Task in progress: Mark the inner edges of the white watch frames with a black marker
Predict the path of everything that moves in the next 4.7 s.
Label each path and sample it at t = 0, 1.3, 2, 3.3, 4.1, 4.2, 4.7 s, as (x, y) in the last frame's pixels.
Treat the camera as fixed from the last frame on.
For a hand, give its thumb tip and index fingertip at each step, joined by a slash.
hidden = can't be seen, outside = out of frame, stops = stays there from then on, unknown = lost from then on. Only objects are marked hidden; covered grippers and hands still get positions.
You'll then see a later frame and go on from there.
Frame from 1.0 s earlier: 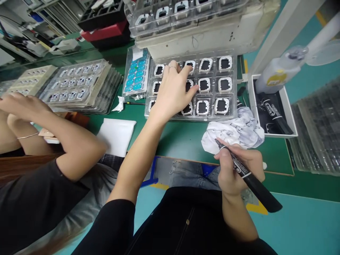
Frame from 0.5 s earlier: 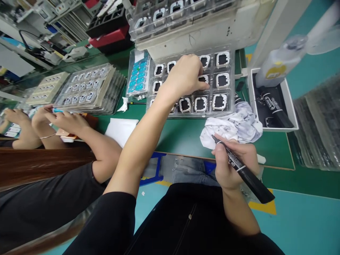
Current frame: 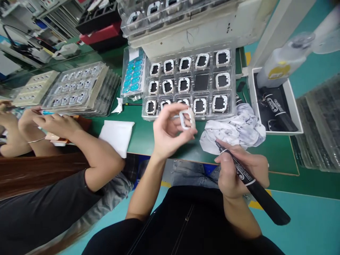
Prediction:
black marker: (252, 184) (236, 178) (235, 177) (235, 176) (243, 180) (242, 181) (245, 190)
white watch frame: (186, 119) (204, 147) (204, 147) (204, 148) (204, 149) (204, 150) (201, 149)
left hand: (177, 126)/(164, 105) (182, 147)/(184, 138) (181, 148)/(184, 138) (184, 151)/(183, 138) (187, 155)/(183, 137) (185, 153)/(184, 138) (183, 158)/(181, 139)
right hand: (193, 153)/(202, 151) (183, 148)/(188, 145) (183, 149)/(188, 145) (182, 148)/(185, 144) (188, 152)/(193, 150) (188, 152)/(193, 151) (195, 162)/(194, 158)

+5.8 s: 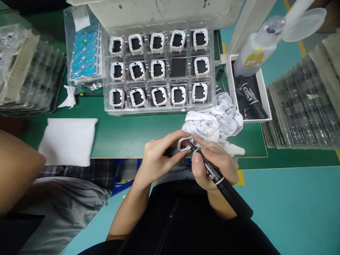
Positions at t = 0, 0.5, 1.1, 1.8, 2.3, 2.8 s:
black marker: (219, 179) (217, 177) (219, 177) (225, 179) (226, 184) (237, 179)
white watch frame: (185, 144) (186, 143) (186, 143) (185, 144) (183, 144) (178, 134)
left hand: (165, 149)/(164, 135) (164, 147)/(163, 135) (163, 146)/(165, 135) (166, 149)/(163, 135) (167, 153)/(161, 137) (158, 140)/(153, 117)
right hand: (168, 151)/(169, 152) (167, 146)/(167, 150) (167, 148)/(169, 148) (172, 151)/(172, 151) (174, 158)/(175, 158) (182, 151)/(184, 149)

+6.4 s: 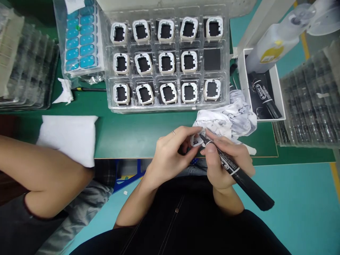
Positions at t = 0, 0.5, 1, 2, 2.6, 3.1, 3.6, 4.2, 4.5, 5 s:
black marker: (236, 172) (236, 172) (238, 171) (237, 172) (233, 172) (241, 174) (244, 177) (227, 175) stops
left hand: (170, 143)/(176, 130) (171, 143)/(174, 130) (172, 142)/(176, 132) (173, 143)/(174, 130) (174, 144)/(173, 129) (179, 148)/(173, 130) (175, 149)/(174, 128) (172, 144)/(174, 130) stops
right hand: (178, 143)/(184, 143) (177, 143)/(184, 141) (178, 143)/(182, 140) (178, 143)/(183, 142) (176, 142)/(180, 142) (183, 145)/(193, 142) (187, 149)/(195, 145) (175, 144)/(176, 142) stops

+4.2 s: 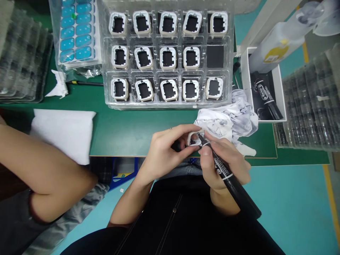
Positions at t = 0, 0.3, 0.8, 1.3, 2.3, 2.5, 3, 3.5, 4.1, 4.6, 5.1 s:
black marker: (228, 176) (228, 176) (230, 176) (232, 174) (248, 172) (245, 172) (249, 175) (245, 177) (236, 170) (236, 172) (232, 174)
white watch frame: (195, 139) (195, 139) (196, 137) (197, 137) (219, 55) stops
white watch frame: (118, 24) (118, 24) (118, 24) (118, 24) (118, 24) (143, 25) (143, 26) (185, 128) (195, 137) stops
left hand: (172, 144)/(175, 130) (173, 145)/(175, 131) (174, 145)/(176, 127) (171, 144)/(176, 125) (171, 42)/(172, 30) (111, 25)/(107, 17) (106, 34)/(90, 13) (151, 113)/(152, 103) (167, 145)/(174, 128) stops
right hand: (175, 144)/(178, 142) (176, 143)/(178, 141) (177, 144)/(179, 141) (177, 142)/(182, 140) (185, 141)/(192, 143) (186, 141)/(191, 143) (187, 142)/(191, 145) (184, 143)/(191, 144) (177, 144)/(183, 141) (175, 144)/(183, 139) (174, 143)/(179, 138)

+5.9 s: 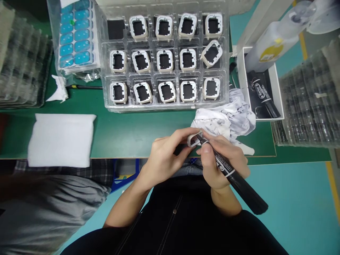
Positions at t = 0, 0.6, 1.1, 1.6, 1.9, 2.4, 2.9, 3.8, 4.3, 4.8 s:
black marker: (232, 174) (234, 174) (233, 175) (240, 176) (249, 175) (286, 158) (244, 67) (245, 80) (245, 79) (254, 77)
white watch frame: (195, 139) (194, 139) (194, 140) (194, 139) (197, 138) (215, 139) (218, 134) (150, 34) hidden hidden
white watch frame: (138, 27) (138, 27) (138, 27) (138, 27) (138, 27) (138, 27) (138, 27) (138, 27) (138, 27) outside
left hand: (164, 144)/(172, 130) (166, 146)/(171, 130) (170, 148)/(171, 130) (172, 150)/(170, 128) (173, 150)/(170, 128) (175, 144)/(172, 124) (175, 144)/(173, 124) (98, 45)/(98, 23) (106, 35)/(105, 28) (124, 35)/(117, 28)
right hand: (173, 144)/(179, 141) (173, 145)/(177, 145) (173, 145)/(178, 142) (177, 148)/(185, 145) (185, 147)/(195, 144) (188, 107)/(193, 92) (182, 55)/(184, 48) (184, 60)/(184, 55) (184, 59)/(182, 55) (187, 56)/(184, 54)

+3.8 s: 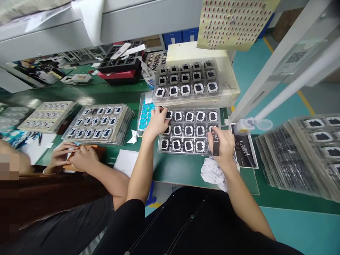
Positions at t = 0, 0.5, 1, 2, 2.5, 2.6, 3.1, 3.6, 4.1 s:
black marker: (216, 145) (215, 145) (219, 145) (205, 158) (200, 158) (200, 159) (197, 162) (198, 161) (200, 161)
white watch frame: (167, 114) hidden hidden (156, 116) stops
white watch frame: (178, 116) (178, 116) (180, 116) (188, 151) stops
left hand: (141, 118)/(142, 109) (146, 115)/(146, 112) (155, 116)/(152, 116) (171, 154)/(165, 145) stops
right hand: (183, 131)/(184, 127) (184, 132)/(183, 127) (185, 131)/(184, 127) (169, 149)/(172, 152) (168, 150)/(169, 153) (167, 150)/(169, 153) stops

